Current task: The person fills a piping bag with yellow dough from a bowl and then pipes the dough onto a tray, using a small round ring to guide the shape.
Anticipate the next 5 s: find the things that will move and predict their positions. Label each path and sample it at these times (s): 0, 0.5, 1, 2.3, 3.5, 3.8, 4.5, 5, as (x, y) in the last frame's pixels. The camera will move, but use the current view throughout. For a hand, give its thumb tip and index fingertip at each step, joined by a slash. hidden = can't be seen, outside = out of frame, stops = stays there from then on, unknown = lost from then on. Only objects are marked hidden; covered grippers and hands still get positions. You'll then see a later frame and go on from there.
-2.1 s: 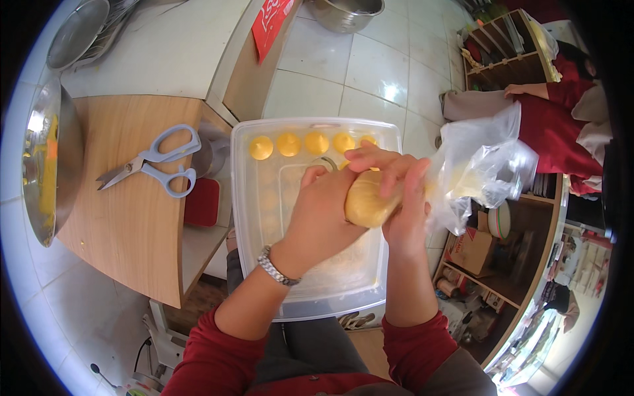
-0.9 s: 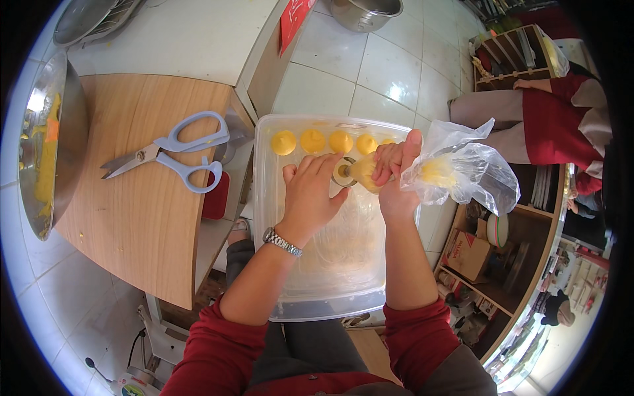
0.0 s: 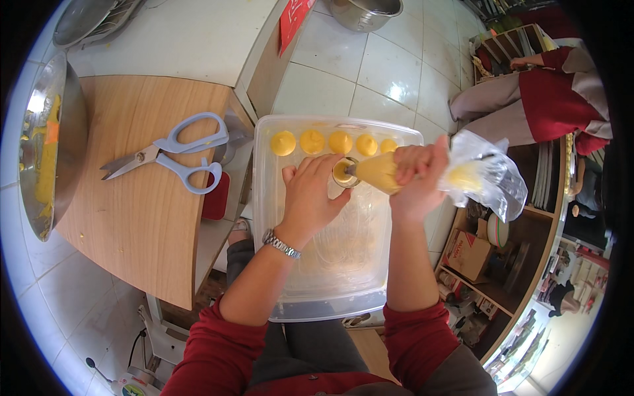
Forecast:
clear piping bag with yellow dough: (421, 175) (437, 181) (381, 176) (375, 168) (435, 199) (435, 205) (385, 259) (352, 180)
small round metal ring: (346, 172) (317, 174) (319, 173) (319, 173) (291, 178) (288, 176) stops
left hand: (346, 192)/(343, 157) (320, 190)/(312, 157) (311, 198)/(302, 156) (290, 205)/(286, 183) (292, 198)/(282, 165) (287, 194)/(277, 162) (357, 259)/(350, 222) (282, 270)/(268, 254)
right hand: (442, 139)/(424, 175) (487, 162)/(466, 193) (380, 141)/(370, 167) (371, 122)/(375, 162) (475, 181)/(463, 208) (474, 185)/(463, 214) (386, 243)/(359, 248) (350, 143)/(331, 185)

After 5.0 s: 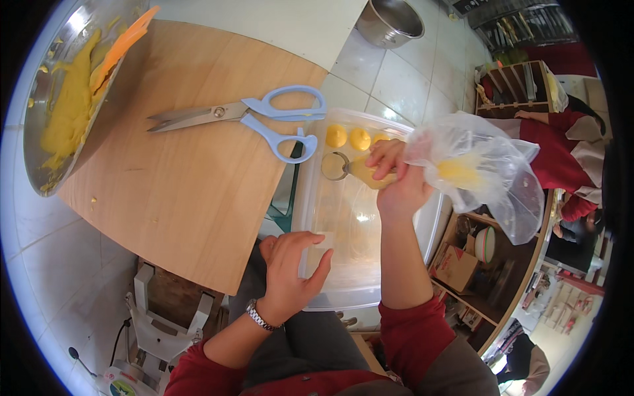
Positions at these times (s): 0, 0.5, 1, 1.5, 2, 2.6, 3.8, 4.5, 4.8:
clear piping bag with yellow dough: (421, 170) (390, 164) (390, 166) (391, 163) (426, 184) (455, 201) (454, 200) (471, 242) (467, 231)
small round metal ring: (335, 165) (335, 165) (335, 165) (335, 165) (335, 165) (351, 181) (368, 253) (405, 205) (409, 204)
left hand: (326, 255)/(320, 238) (313, 261)/(304, 241) (312, 261)/(304, 243) (312, 261)/(305, 244) (337, 209)/(332, 177) (341, 206)/(340, 169) (362, 270)/(367, 238) (398, 218)/(406, 193) (399, 218)/(409, 192)
right hand: (425, 141)/(401, 174) (378, 135)/(358, 145) (384, 135)/(373, 167) (384, 137)/(377, 164) (459, 170)/(447, 191) (491, 187)/(475, 210) (481, 191)/(471, 210) (497, 238)/(484, 251) (471, 215)/(456, 225)

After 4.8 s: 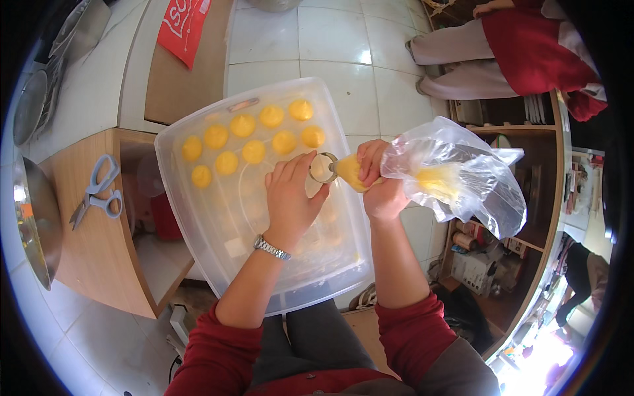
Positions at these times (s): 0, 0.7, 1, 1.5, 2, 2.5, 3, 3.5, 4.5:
clear piping bag with yellow dough: (401, 176) (385, 171) (385, 168) (387, 167) (385, 166) (428, 174) (402, 195) (379, 175) (347, 169)
small round metal ring: (324, 167) (324, 168) (324, 167) (325, 168) (325, 168) (302, 177) (296, 174) stops
left hand: (324, 187)/(316, 153) (322, 187)/(316, 153) (323, 186)/(316, 154) (325, 186)/(316, 154) (326, 186)/(318, 155) (309, 195)/(294, 164) (317, 207)/(289, 163) (302, 217)/(283, 175) (242, 221)/(220, 198)
right hand: (396, 149)/(378, 175) (338, 162)/(347, 133) (344, 161)/(354, 133) (347, 160)/(362, 130) (349, 158)/(357, 132) (471, 151)/(455, 181) (435, 155)/(415, 198) (391, 144)/(362, 184) (331, 140)/(324, 166)

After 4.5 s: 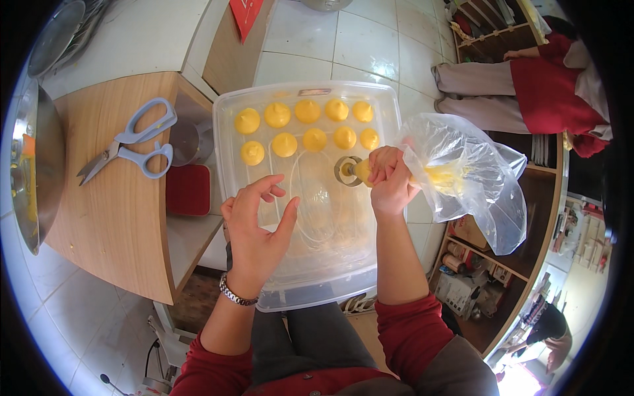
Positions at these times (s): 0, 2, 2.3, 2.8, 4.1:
clear piping bag with yellow dough: (411, 175) (443, 200) (404, 207) (390, 180) (377, 173)
small round metal ring: (349, 171) (320, 173) stops
left hand: (295, 207)/(281, 179) (323, 193)/(312, 160) (349, 223)/(352, 190) (280, 206)/(268, 182) (270, 201)/(259, 184)
right hand: (402, 147)/(390, 168) (479, 180)/(457, 208) (406, 185)/(378, 211) (396, 156)/(366, 184) (377, 146)/(360, 176)

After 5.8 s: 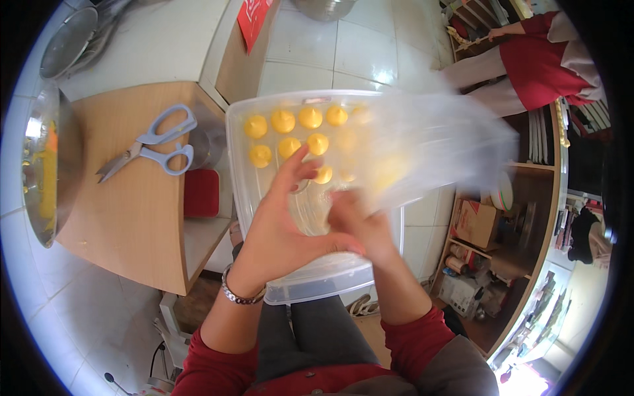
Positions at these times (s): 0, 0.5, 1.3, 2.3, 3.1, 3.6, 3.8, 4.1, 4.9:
clear piping bag with yellow dough: (386, 168) (212, 204) (420, 198) (402, 178) (360, 184) (361, 184) (360, 183) (360, 183) (412, 175)
left hand: (344, 220)/(321, 159) (238, 196)/(233, 162) (333, 281)/(325, 263) (296, 235)/(278, 193) (292, 236)/(270, 195) (293, 239)/(272, 200) (291, 239)/(270, 200) (290, 240)/(268, 200) (291, 255)/(274, 219)
right hand: (341, 206)/(333, 203) (251, 282)/(251, 279) (406, 162)/(383, 193) (393, 150)/(375, 183) (331, 155)/(323, 183) (333, 153)/(325, 183) (333, 153)/(325, 183) (332, 152)/(324, 183) (417, 148)/(399, 177)

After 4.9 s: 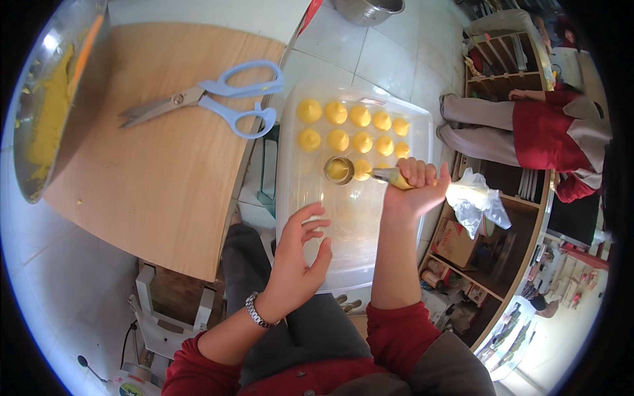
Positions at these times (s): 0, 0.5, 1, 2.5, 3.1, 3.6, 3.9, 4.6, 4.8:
clear piping bag with yellow dough: (441, 186) (523, 227) hidden outside hidden (20, 248) hidden (118, 333) (153, 344)
left hand: (327, 244)/(317, 207) (235, 327)/(231, 314) unknown
right hand: (449, 164)/(430, 186) (529, 192)/(518, 221) unknown

